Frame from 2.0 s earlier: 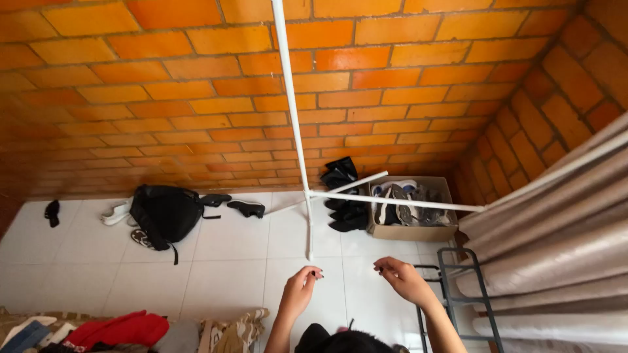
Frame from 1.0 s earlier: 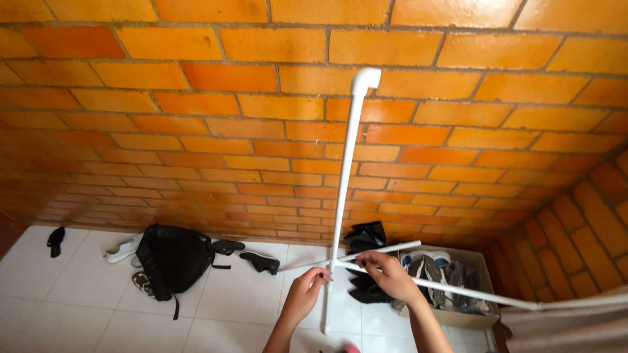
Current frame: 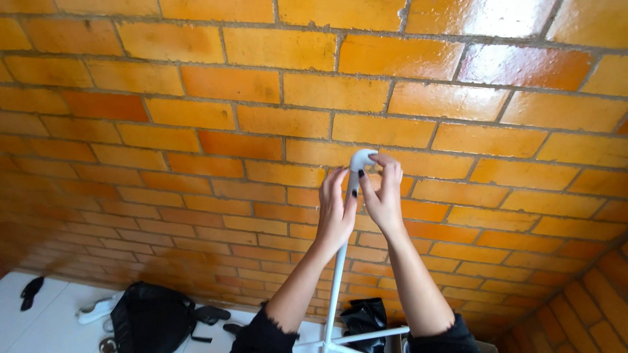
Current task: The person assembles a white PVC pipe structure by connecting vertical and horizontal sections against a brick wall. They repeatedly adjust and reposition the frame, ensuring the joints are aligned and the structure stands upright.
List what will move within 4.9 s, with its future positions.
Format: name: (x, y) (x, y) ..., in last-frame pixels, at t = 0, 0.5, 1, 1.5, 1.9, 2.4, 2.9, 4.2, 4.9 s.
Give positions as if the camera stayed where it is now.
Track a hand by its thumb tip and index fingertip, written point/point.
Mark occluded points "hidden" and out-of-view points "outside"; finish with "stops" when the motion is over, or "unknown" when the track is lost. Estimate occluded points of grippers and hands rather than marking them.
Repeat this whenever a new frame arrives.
white PVC rack frame with elbow joints: (339, 270) (335, 243) (386, 345) (390, 333) (394, 337) stops
left hand: (352, 196)/(346, 169) (366, 173)/(370, 169) (359, 176)/(359, 184) (359, 175)/(358, 173) (359, 174)/(358, 174) (360, 180)/(360, 186) (361, 182)/(360, 186) (368, 208)/(349, 186) (453, 238)/(449, 212)
right hand: (363, 174)/(372, 157) (347, 158)/(353, 147) (342, 161)/(349, 158) (347, 153)/(350, 156) (352, 151)/(356, 157) (348, 151)/(351, 158) (349, 156)/(352, 163) (368, 168)/(395, 145) (483, 233)/(515, 216)

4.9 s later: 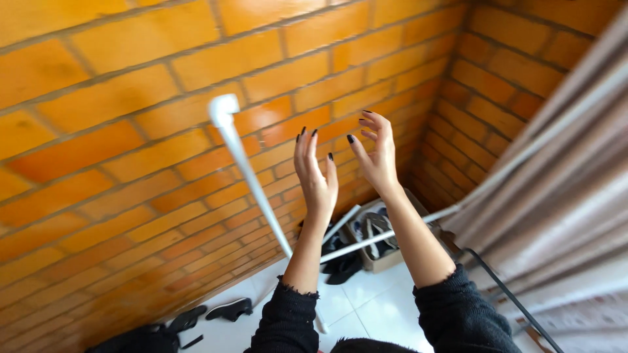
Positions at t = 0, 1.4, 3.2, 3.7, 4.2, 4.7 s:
white PVC rack frame with elbow joints: (373, 240) (373, 240) (536, 134) (492, 156) (515, 136) (544, 109)
left hand: (329, 156)/(315, 135) (536, 128)/(538, 109) (516, 70)/(518, 66) (504, 77)/(509, 72) (515, 63)/(519, 60) outside
right hand: (351, 139)/(367, 113) outside outside (610, 5)/(591, 16) unknown

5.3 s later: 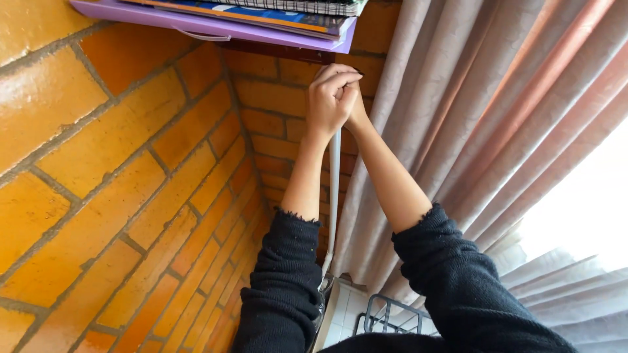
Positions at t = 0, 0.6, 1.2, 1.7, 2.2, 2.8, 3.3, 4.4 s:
white PVC rack frame with elbow joints: (326, 265) (314, 304) outside stops
left hand: (351, 83)/(358, 77) (327, 109)/(324, 84) (298, 180)/(293, 159) (305, 182)/(294, 158) (332, 223)/(320, 198) (347, 312)/(340, 299) outside outside
right hand: (335, 43)/(334, 22) (329, 76)/(328, 77) unknown

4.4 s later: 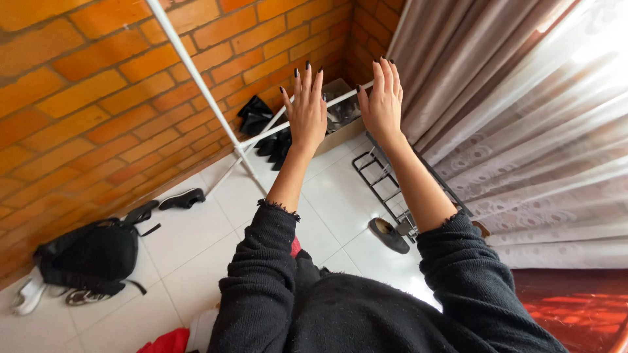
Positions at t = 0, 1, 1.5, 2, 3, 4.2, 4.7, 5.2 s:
left hand: (322, 99)/(319, 71) (185, 158)/(169, 136) (147, 138)/(127, 118) (99, 116)/(76, 98) (82, 97)/(67, 69) (64, 121)/(67, 99) (124, 142)/(128, 129) (185, 177)/(191, 172)
right hand: (361, 88)/(376, 62) (225, 129)/(227, 105) (185, 112)/(180, 87) (145, 82)/(133, 55) (128, 82)/(127, 62) (104, 119)/(108, 103) (147, 145)/(152, 132) (184, 160)/(185, 149)

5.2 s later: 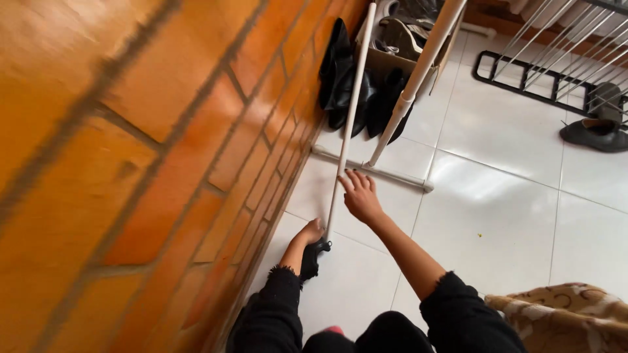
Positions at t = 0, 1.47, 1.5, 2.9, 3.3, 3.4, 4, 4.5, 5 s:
long straight white PVC pipe: (349, 126) (304, 107) (301, 107) outside outside outside hidden hidden outside
left hand: (324, 229)/(321, 218) (298, 280)/(295, 279) (295, 286)/(292, 284) unknown
right hand: (348, 195)/(342, 176) (276, 225)/(283, 228) (272, 228)/(280, 231) unknown

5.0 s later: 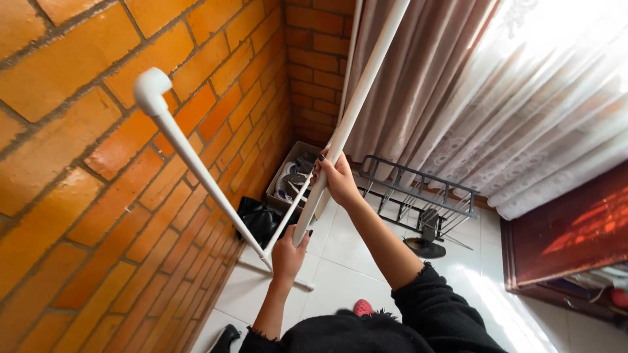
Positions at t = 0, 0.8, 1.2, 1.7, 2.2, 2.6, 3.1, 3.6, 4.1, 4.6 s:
long straight white PVC pipe: (369, 76) (330, 57) (315, 20) (296, 23) (289, 42) (290, 33) (290, 7) (284, 2) outside outside
left hand: (309, 234)/(304, 232) (273, 197)/(262, 190) (249, 163)/(239, 143) (240, 135)/(237, 123) (242, 130)/(238, 123) (214, 83)/(220, 103) (209, 44)/(212, 62) (202, 34)/(203, 54) (194, 37)/(195, 54) (187, 77)/(161, 73)
right hand: (321, 161)/(322, 154) (300, 112)/(300, 121) (282, 74)/(304, 88) (267, 107)/(254, 89) (255, 113)/(241, 109) (242, 87)/(227, 79) (242, 39)/(234, 36) (234, 31)/(229, 28) (223, 27)/(226, 28) (219, 30)/(220, 31)

